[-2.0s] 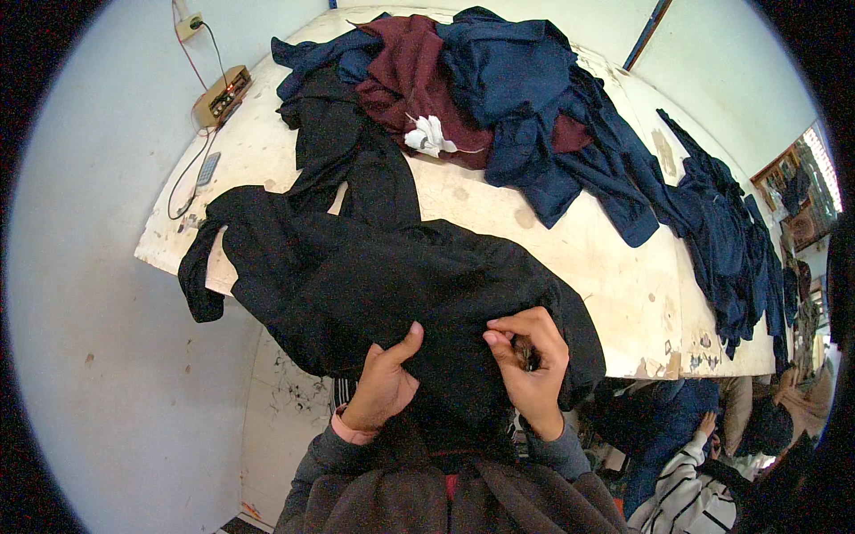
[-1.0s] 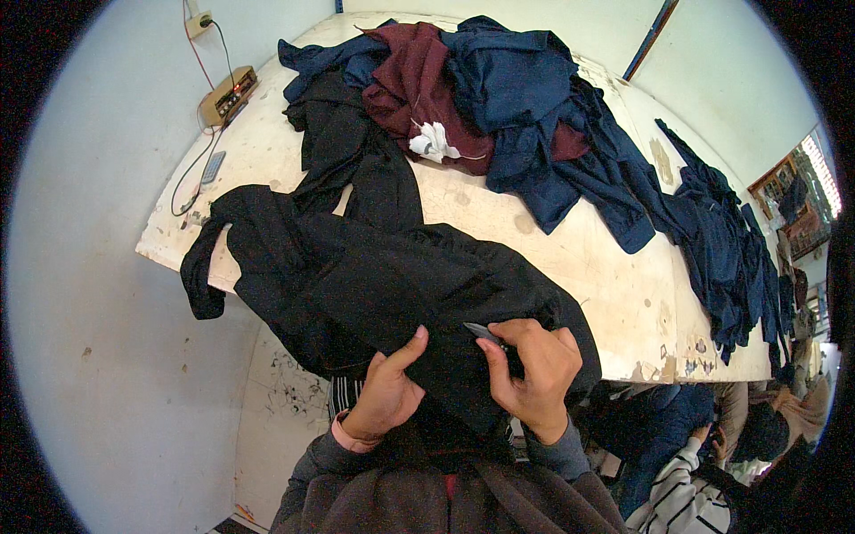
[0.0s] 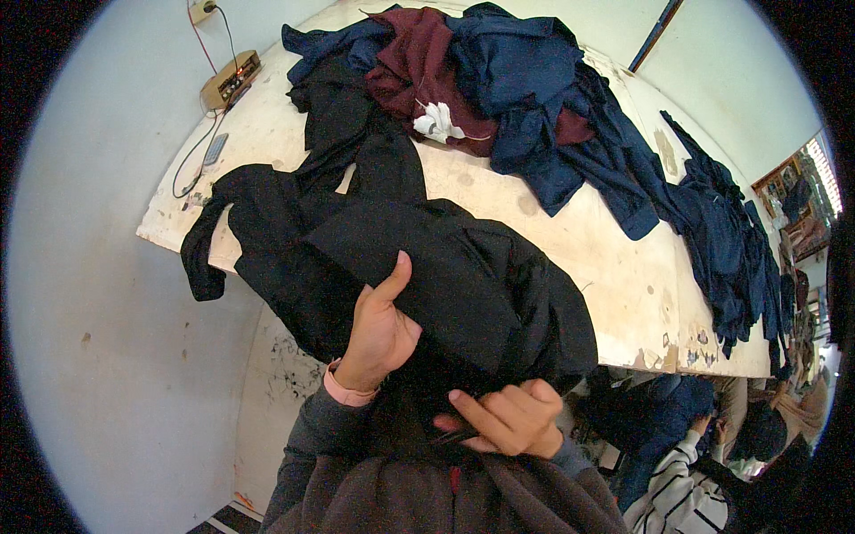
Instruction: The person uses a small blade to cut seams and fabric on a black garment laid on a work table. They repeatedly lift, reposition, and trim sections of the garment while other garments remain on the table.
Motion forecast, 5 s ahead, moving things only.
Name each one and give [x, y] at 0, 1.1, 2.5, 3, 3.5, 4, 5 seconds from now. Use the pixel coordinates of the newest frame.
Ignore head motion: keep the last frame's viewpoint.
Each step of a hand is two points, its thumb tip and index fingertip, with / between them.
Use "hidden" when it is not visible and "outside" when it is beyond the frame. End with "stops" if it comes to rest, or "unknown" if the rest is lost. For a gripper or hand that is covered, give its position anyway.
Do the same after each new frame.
black shirt: [401, 283] [386, 278] [380, 282] stops
small dark thread snips: [454, 437] [600, 336] [507, 402] [484, 331] [477, 334] [521, 332] [492, 341]
left hand: [397, 255]/[423, 242] [408, 325]/[405, 287] [445, 317]/[446, 291] [450, 327]/[453, 302] [449, 329]/[452, 300] [453, 341]/[454, 302] [422, 319]/[427, 286]
right hand: [461, 409]/[458, 395] [581, 321]/[592, 300] [488, 377]/[493, 357] [496, 343]/[502, 319] [489, 345]/[494, 315] [493, 337]/[510, 301] [479, 350]/[492, 323]

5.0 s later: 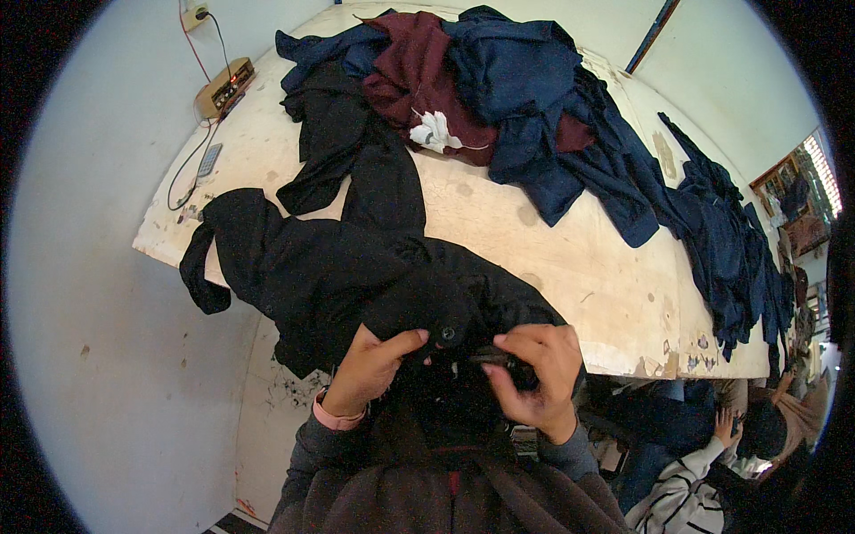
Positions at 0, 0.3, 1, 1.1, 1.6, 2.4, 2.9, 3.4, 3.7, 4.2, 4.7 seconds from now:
black shirt: [382, 299] [384, 298] [385, 298] [385, 300] [384, 299] [383, 299] [383, 298] [389, 287] [402, 299] [397, 291] [396, 289]
small dark thread snips: [496, 359] [472, 346] [483, 406] [484, 401] [467, 349] [465, 353] [465, 353] [521, 344] [543, 321] [524, 373] [531, 347]
left hand: [424, 336]/[429, 301] [427, 333]/[433, 306] [418, 333]/[428, 310] [413, 332]/[424, 307] [412, 331]/[425, 311] [415, 333]/[428, 319] [416, 334]/[432, 317] [379, 340]/[384, 279] [439, 340]/[419, 265] [448, 305]/[456, 311] [443, 302]/[453, 304]
right hand: [483, 367]/[496, 342] [483, 356]/[487, 327] [462, 383]/[474, 362] [463, 377]/[480, 354] [478, 348]/[475, 334] [480, 351]/[476, 343] [481, 352]/[475, 345] [486, 327]/[486, 321] [503, 305]/[495, 323] [486, 348]/[493, 329] [510, 360]/[530, 331]

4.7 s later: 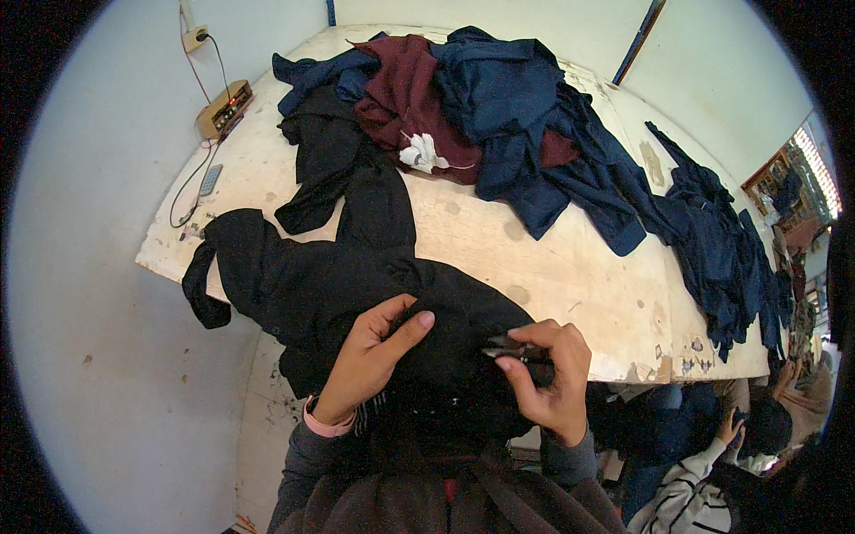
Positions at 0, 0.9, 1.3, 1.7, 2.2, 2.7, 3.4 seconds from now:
black shirt: [385, 302] [386, 299] [405, 318] [391, 312] [387, 325] [386, 320] [375, 317]
small dark thread snips: [513, 352] [533, 348] [491, 433] [599, 341] [602, 310] [560, 306] [528, 327]
left hand: [428, 313]/[439, 315] [431, 307]/[440, 310] [419, 285]/[435, 286] [414, 356]/[430, 326] [276, 284]/[265, 277] [318, 277]/[300, 254] [263, 337]/[264, 341]
right hand: [494, 366]/[512, 338] [504, 352]/[533, 324] [468, 411]/[461, 386] [574, 325]/[575, 306] [587, 303]/[590, 290] [551, 306]/[572, 289] [507, 326]/[519, 304]

